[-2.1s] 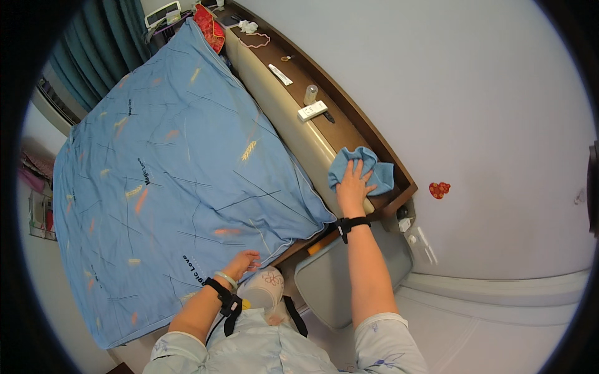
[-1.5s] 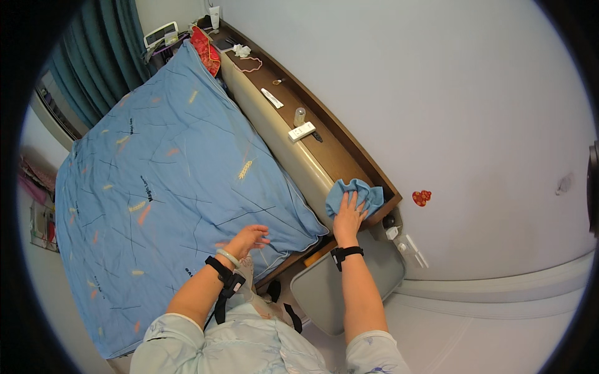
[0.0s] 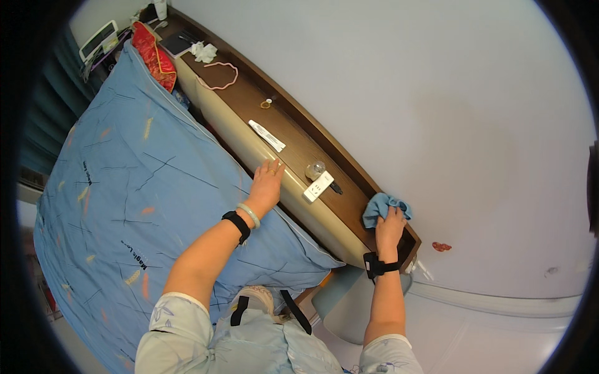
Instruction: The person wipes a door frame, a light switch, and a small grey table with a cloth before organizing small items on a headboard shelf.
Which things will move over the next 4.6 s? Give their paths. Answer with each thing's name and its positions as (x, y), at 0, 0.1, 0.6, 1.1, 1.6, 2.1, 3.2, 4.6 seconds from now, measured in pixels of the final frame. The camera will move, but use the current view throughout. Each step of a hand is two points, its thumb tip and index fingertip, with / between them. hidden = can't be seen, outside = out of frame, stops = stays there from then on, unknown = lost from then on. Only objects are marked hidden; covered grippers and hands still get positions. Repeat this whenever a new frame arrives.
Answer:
blue cleaning cloth: (386, 209) (375, 197) (339, 160) (301, 122) (317, 162) (335, 164) (289, 145) (285, 168)
white and red ointment tube: (267, 136) (267, 136) (267, 136) (267, 136) (256, 127) (261, 130) (236, 178) (274, 166)
left hand: (272, 183)/(281, 163) (273, 180)/(282, 160) (277, 159)/(280, 141) (279, 152)/(278, 135) (269, 147)/(268, 141) (261, 147)/(266, 139) (236, 194)/(234, 181) (278, 179)/(278, 166)
right hand: (381, 219)/(391, 206) (373, 207)/(382, 195) (341, 153)/(347, 155) (305, 121)/(304, 113) (323, 189)/(311, 166) (339, 181)/(344, 162) (278, 155)/(308, 141) (278, 193)/(279, 175)

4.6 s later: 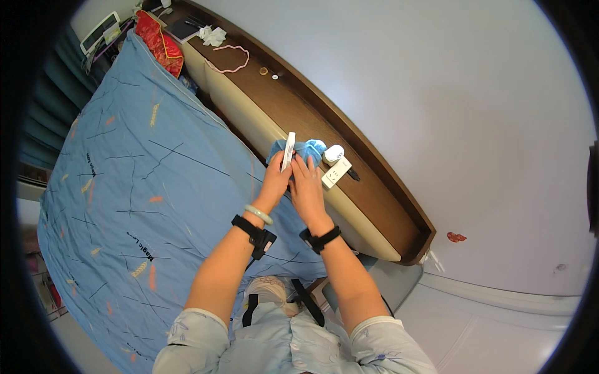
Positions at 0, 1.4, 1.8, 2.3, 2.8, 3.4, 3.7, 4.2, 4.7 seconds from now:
blue cleaning cloth: (299, 152) (309, 139) (299, 128) (323, 126) (359, 169) (322, 131) (316, 125) (316, 125) (330, 118)
white and red ointment tube: (288, 151) (299, 116) (314, 113) (270, 124) (284, 126) (301, 126) (303, 129) (303, 132) (314, 129)
left hand: (291, 165)/(291, 151) (298, 132)/(302, 122) (307, 127)/(312, 119) (272, 141)/(275, 128) (285, 142)/(287, 132) (300, 142)/(294, 131) (305, 141)/(294, 128) (303, 143)/(284, 126) (285, 141)/(281, 125)
right hand: (292, 179)/(293, 160) (338, 176)/(329, 159) (339, 141)/(328, 124) (337, 145)/(334, 139) (376, 189)/(371, 183) (344, 147)/(336, 145) (338, 143)/(321, 135) (338, 140)/(328, 133) (348, 116)/(343, 109)

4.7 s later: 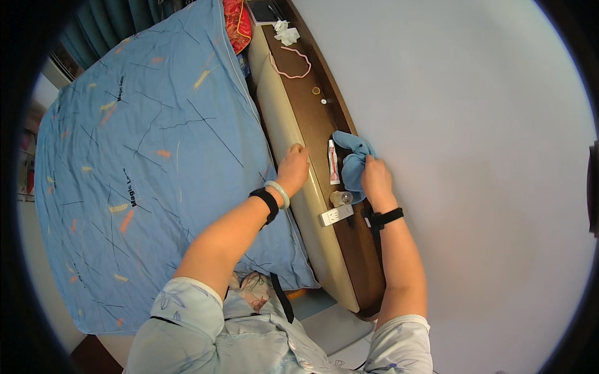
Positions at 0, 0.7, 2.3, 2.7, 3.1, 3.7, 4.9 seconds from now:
blue cleaning cloth: (354, 163) (347, 144) (325, 94) (315, 122) (319, 139) (316, 121) (295, 104)
left hand: (305, 164)/(308, 148) (308, 128)/(274, 125) (302, 125)/(276, 127) (293, 125)/(280, 129) (297, 124)/(280, 130) (312, 137)/(316, 118) (291, 125)/(298, 115)
right hand: (370, 168)/(368, 160) (358, 143)/(357, 139) (334, 96)/(337, 87) (298, 150)/(308, 128) (304, 173)/(313, 152) (301, 160)/(311, 140) (306, 145)/(316, 136)

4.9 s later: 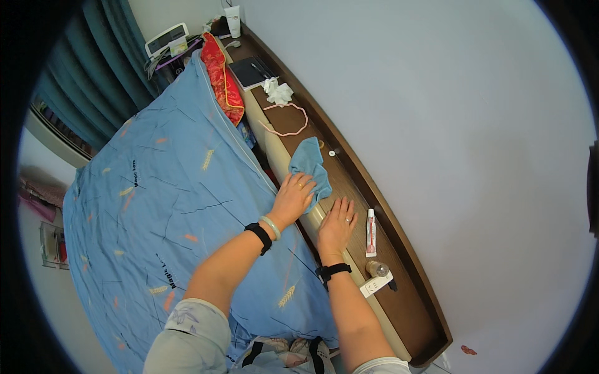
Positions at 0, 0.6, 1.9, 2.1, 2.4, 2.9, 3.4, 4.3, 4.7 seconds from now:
blue cleaning cloth: (308, 170) (279, 128) (286, 122) (285, 126) (325, 171) (315, 158) (295, 128) (302, 156) (290, 143)
pink wavy headband: (285, 120) (271, 116) (297, 97) (298, 98) (298, 98) (298, 98) (289, 90) (236, 137) (236, 137)
left hand: (310, 194)/(314, 182) (287, 136)/(284, 121) (289, 121)/(289, 118) (286, 130)/(287, 123) (321, 183)/(325, 171) (325, 166)/(329, 155) (300, 119)/(299, 112) (314, 179)/(309, 161) (303, 161)/(297, 148)

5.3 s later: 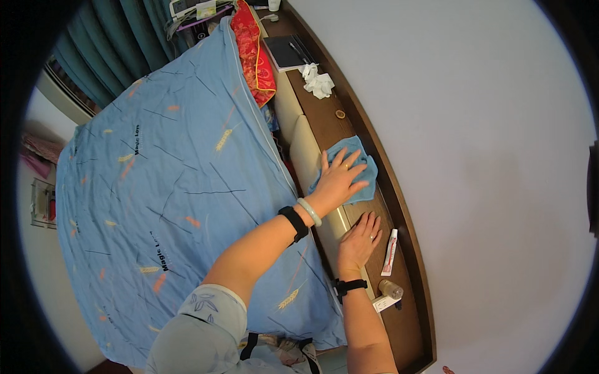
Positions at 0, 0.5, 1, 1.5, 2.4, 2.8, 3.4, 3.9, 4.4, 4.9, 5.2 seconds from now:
blue cleaning cloth: (348, 169) (349, 173) (349, 173) (349, 173) (349, 173) (343, 139) (363, 113) (365, 133) (367, 102) (332, 129) (330, 137)
pink wavy headband: (289, 136) (289, 136) (274, 138) (298, 127) (371, 228) (367, 222) (367, 214) (362, 210) (364, 212) (360, 210) (353, 212)
left hand: (358, 176)/(361, 162) (268, 167)/(268, 166) (278, 154)/(280, 150) (292, 173)/(305, 170) (334, 183)/(344, 170) (341, 155)/(345, 137) (350, 122)/(354, 112) (360, 135)/(371, 131) (350, 108)/(363, 98) (333, 149)/(334, 129) (318, 153)/(328, 141)
right hand: (356, 228)/(368, 214) (358, 230)/(371, 215) (360, 231)/(372, 217) (359, 228)/(370, 215) (361, 225)/(362, 226) stops

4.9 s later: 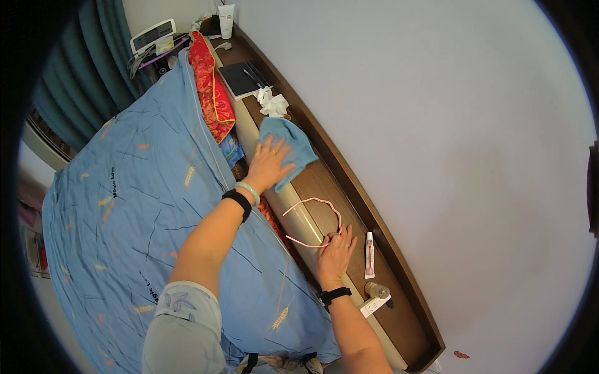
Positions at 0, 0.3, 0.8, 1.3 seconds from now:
blue cleaning cloth: (287, 149) (286, 156) (236, 258) (197, 354)
pink wavy headband: (314, 222) (312, 222) (318, 220) (339, 315)
left hand: (291, 167)/(289, 148) (278, 174)/(285, 161) (225, 257)/(225, 253) (185, 357)/(190, 354)
right hand: (327, 238)/(331, 237) (326, 238)/(330, 238) (330, 238)/(334, 231) (341, 333)/(341, 327)

